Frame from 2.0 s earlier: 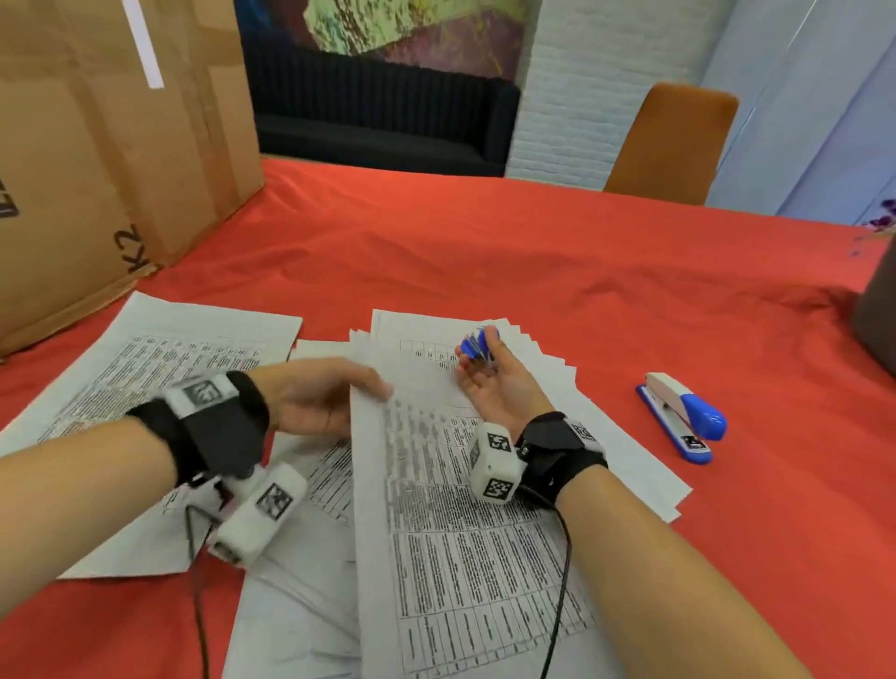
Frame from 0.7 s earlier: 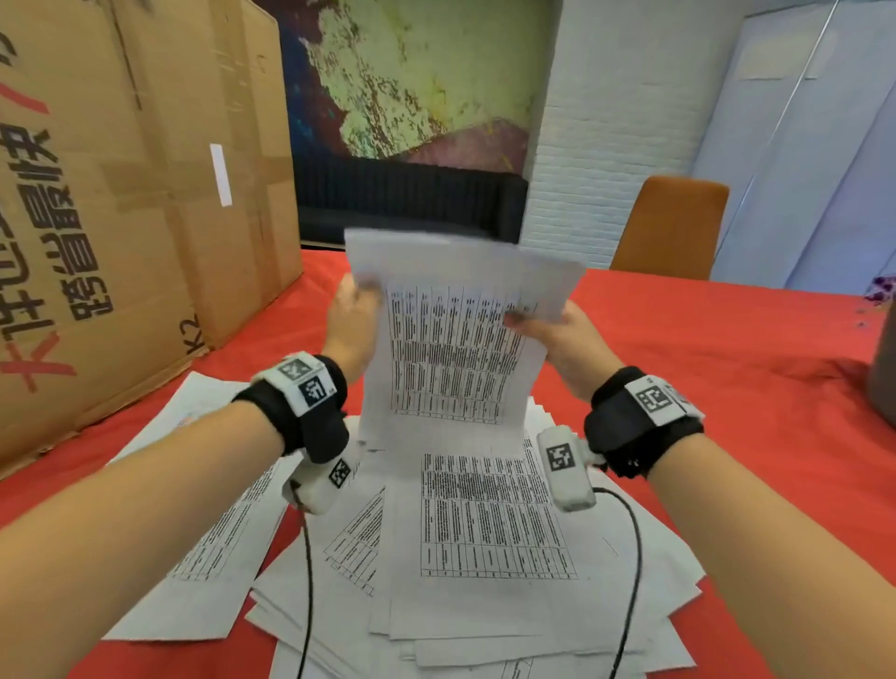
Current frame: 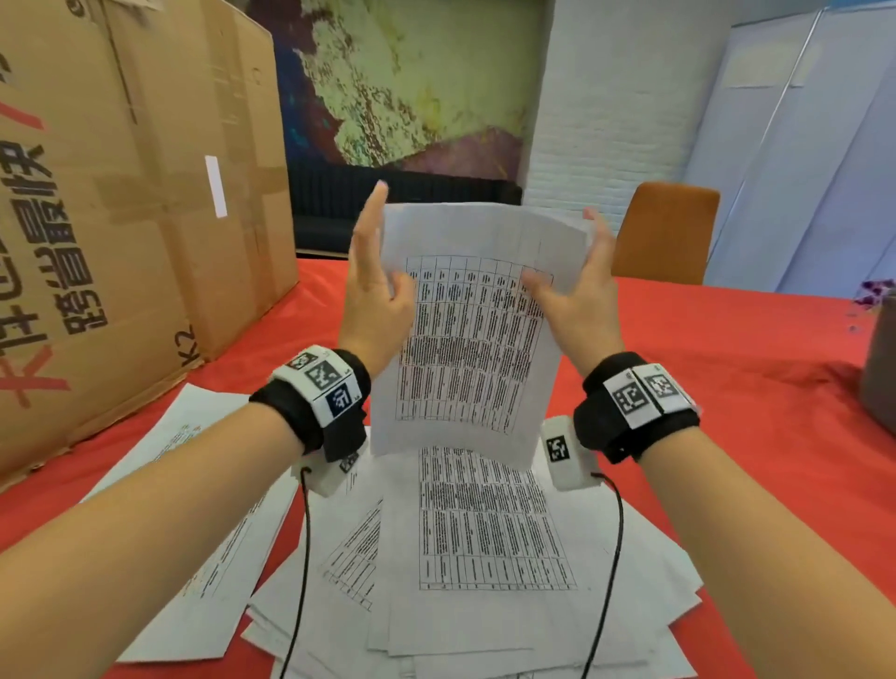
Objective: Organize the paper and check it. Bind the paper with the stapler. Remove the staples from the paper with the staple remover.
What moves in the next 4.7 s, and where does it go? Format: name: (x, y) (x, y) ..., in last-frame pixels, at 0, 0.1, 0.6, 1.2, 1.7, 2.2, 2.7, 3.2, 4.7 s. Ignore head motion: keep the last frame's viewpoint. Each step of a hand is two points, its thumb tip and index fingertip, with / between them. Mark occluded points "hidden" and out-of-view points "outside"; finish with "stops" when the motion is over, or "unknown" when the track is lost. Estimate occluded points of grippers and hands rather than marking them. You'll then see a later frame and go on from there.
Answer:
blue and white stapler: (673, 498) (673, 498) (673, 498) (673, 498) (673, 498) (650, 367) (534, 318) (564, 308) (653, 474)
set of printed table sheets: (469, 336) (469, 335) (478, 332) (487, 274) (471, 381) (456, 519) (457, 525) (433, 491) (190, 472)
set of printed table sheets: (487, 529) (487, 529) (487, 529) (487, 529) (487, 529) hidden hidden hidden (482, 511)
left hand: (400, 277)/(384, 192) (398, 267)/(404, 188) (400, 277)/(422, 278) (393, 268)/(405, 252) (398, 341)/(402, 357) (413, 440)/(394, 460) (427, 433)/(410, 457) (393, 414)/(373, 430) (454, 396)/(452, 394)
right hand: (526, 274)/(578, 218) (532, 260)/(574, 179) (520, 292)/(514, 281) (520, 291)/(521, 279) (572, 336)/(578, 372) (634, 362)/(657, 356) (516, 292)/(520, 301) (564, 270)/(565, 281) (506, 444)/(539, 433)

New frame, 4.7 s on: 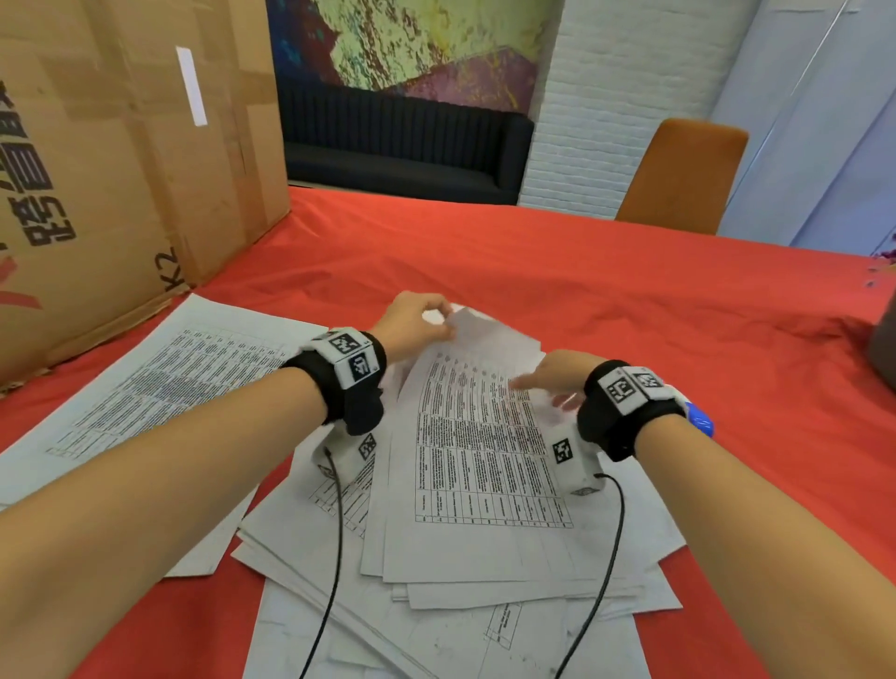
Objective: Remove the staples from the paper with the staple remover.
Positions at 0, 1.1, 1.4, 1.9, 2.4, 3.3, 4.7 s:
small blue staple remover: hidden (595, 364) (461, 372) (428, 412) (420, 417) (459, 352) (446, 420)
set of printed table sheets: (479, 448) (476, 538) (474, 534) (472, 532) (483, 543) (481, 548) (486, 555)
left hand: (454, 332)/(452, 330) (375, 406)/(412, 391) (371, 400)/(415, 395) (378, 402)/(415, 396) (423, 430)/(414, 412) (431, 350)/(455, 374) (441, 451)/(425, 425)
right hand: (506, 383)/(539, 375) (583, 368)/(611, 380) (461, 389)/(447, 360) (441, 407)/(429, 406) (426, 423)/(423, 413) (455, 371)/(451, 352) (450, 417)/(451, 417)

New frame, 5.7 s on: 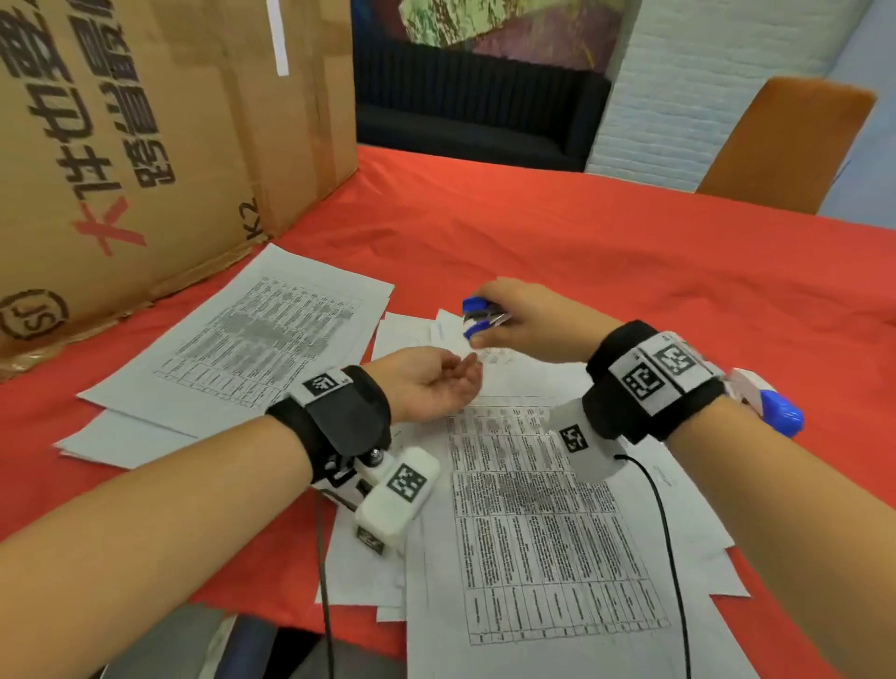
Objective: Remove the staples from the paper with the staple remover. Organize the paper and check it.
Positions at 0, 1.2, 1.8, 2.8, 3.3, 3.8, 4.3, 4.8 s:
small blue staple remover: (482, 316) (540, 343) (546, 336) (683, 337) stops
set of printed table sheets: (539, 511) (539, 511) (524, 510) (535, 512) (503, 442) (584, 144) (599, 150) (568, 252)
left hand: (462, 361)/(474, 357) (342, 426)/(330, 433) (455, 383)/(449, 381) (438, 419)/(433, 383) (448, 299)/(441, 265) outside (492, 55)/(489, 90) (485, 116)/(530, 83)
right hand: (467, 336)/(471, 314) (570, 319)/(538, 325) (553, 321)/(527, 335) (538, 405)/(547, 363) (554, 326)/(574, 305) (695, 67)/(670, 68) (663, 122)/(661, 103) (683, 124)/(685, 81)

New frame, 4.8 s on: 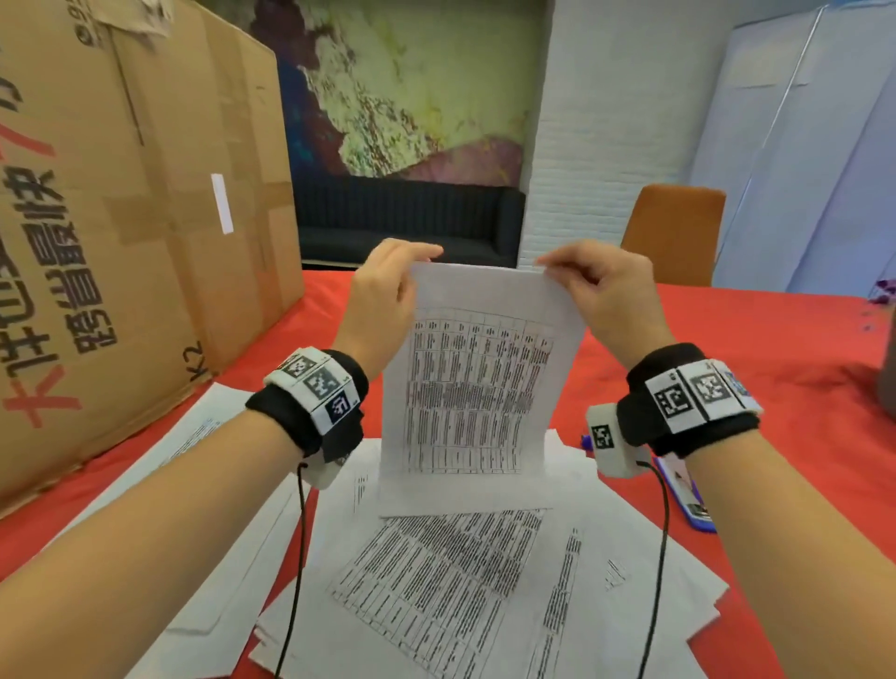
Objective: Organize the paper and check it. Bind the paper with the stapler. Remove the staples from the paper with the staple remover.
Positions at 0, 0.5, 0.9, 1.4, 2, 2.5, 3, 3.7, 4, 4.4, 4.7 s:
small blue staple remover: (587, 444) (587, 444) (587, 444) (587, 444) (587, 444) (587, 444) (587, 444) (587, 444) (587, 444) (584, 428) (493, 401)
blue and white stapler: (687, 493) (687, 493) (687, 493) (676, 451) (517, 327) (578, 349) (596, 386) (629, 453) (646, 489) stops
set of printed table sheets: (473, 388) (488, 327) (479, 351) (439, 518) (440, 542) (399, 492) (262, 495) (197, 490) stops
printed sheet set marked I.T: (455, 574) (455, 574) (455, 574) (455, 574) (455, 574) (455, 574) (455, 574) (451, 599) (460, 616) stops
left hand: (397, 274)/(429, 247) (396, 251)/(415, 237) (392, 317)/(406, 298) (394, 420)/(404, 434) (434, 419)/(442, 434) (362, 392)/(368, 391) (334, 419)/(333, 400) (427, 452)/(408, 422) (396, 489)/(405, 487) (382, 501)/(395, 498) (389, 499)/(403, 501)
right hand: (553, 267)/(545, 240) (541, 293)/(530, 278) (510, 355)/(509, 344) (667, 455)/(696, 461) (496, 311)/(501, 319) (564, 321)/(577, 344) (613, 410)/(631, 408) (505, 438)/(500, 436) (568, 410)/(578, 404) (572, 445)/(600, 429) (490, 408)/(509, 401)

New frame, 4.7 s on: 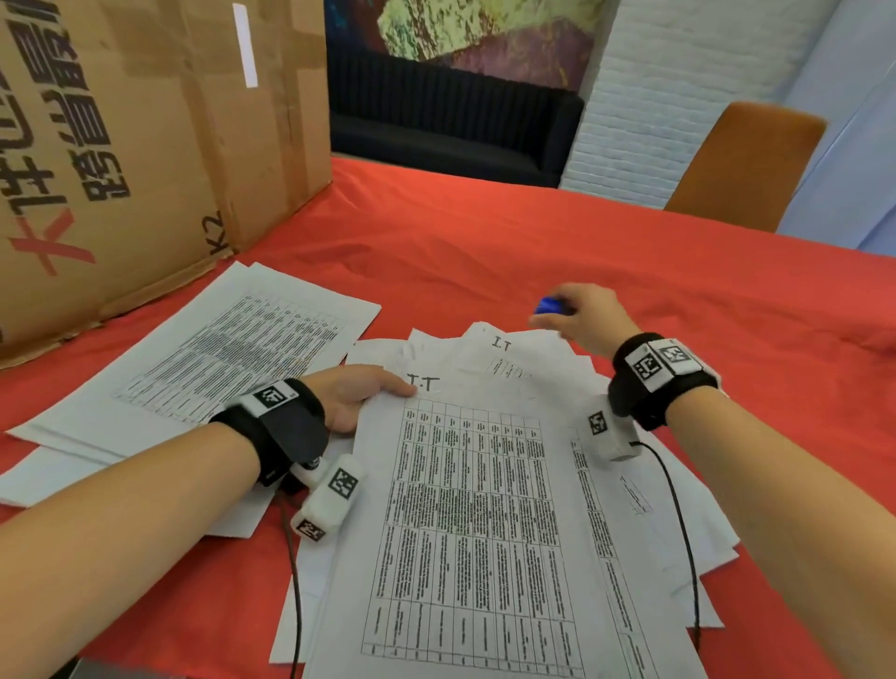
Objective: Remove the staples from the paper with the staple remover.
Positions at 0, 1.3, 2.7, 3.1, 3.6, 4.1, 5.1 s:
small blue staple remover: (552, 307) (429, 404) (482, 371) (465, 355) (487, 395) (486, 398) (520, 373)
printed sheet set marked I.T: (476, 525) (468, 538) (481, 539) (482, 549) stops
left hand: (411, 400)/(424, 404) (418, 406)/(437, 409) (423, 415)/(412, 395) (454, 359)/(479, 365) (473, 421)/(454, 411) (482, 420)/(451, 419) (481, 420)/(447, 405)
right hand: (529, 323)/(549, 319) (427, 391)/(429, 386) (475, 387)/(468, 383) (466, 377)/(448, 349) (488, 419)/(490, 392) (481, 416)/(488, 397) (515, 382)/(509, 384)

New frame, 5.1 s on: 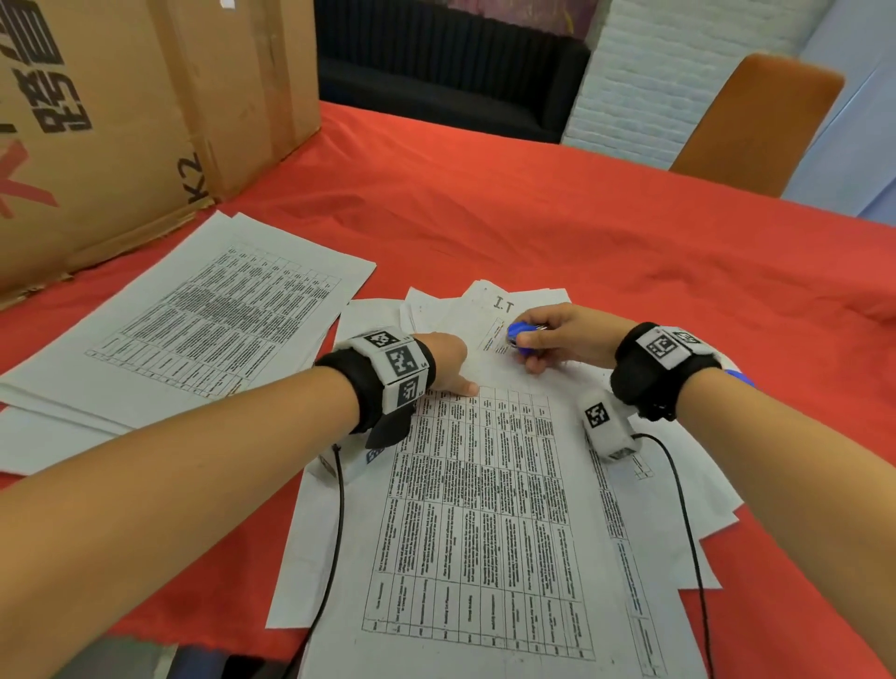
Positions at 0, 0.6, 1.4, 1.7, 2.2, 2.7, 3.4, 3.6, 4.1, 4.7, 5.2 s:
small blue staple remover: (524, 336) (552, 323) (528, 375) (545, 361) (554, 357) (572, 349) (533, 233) (521, 301) (510, 341) (526, 337) (538, 335)
left hand: (482, 384)/(447, 369) (489, 340)/(500, 350) (535, 389)/(506, 382) (535, 385)/(501, 368) (538, 382)/(500, 365) (530, 374)/(493, 383) (453, 310)/(454, 314) (356, 397)/(334, 411) outside (337, 377)/(343, 378) (441, 356)/(413, 356)
right hand: (518, 345)/(512, 347) (540, 350)/(544, 324) (539, 369)/(543, 371) (541, 384)/(535, 363) (553, 368)/(539, 362) (569, 347)/(558, 354) (512, 238)/(515, 250) (531, 273)/(506, 295) (536, 317)/(502, 333) (552, 316)/(508, 334) (561, 317)/(516, 332)

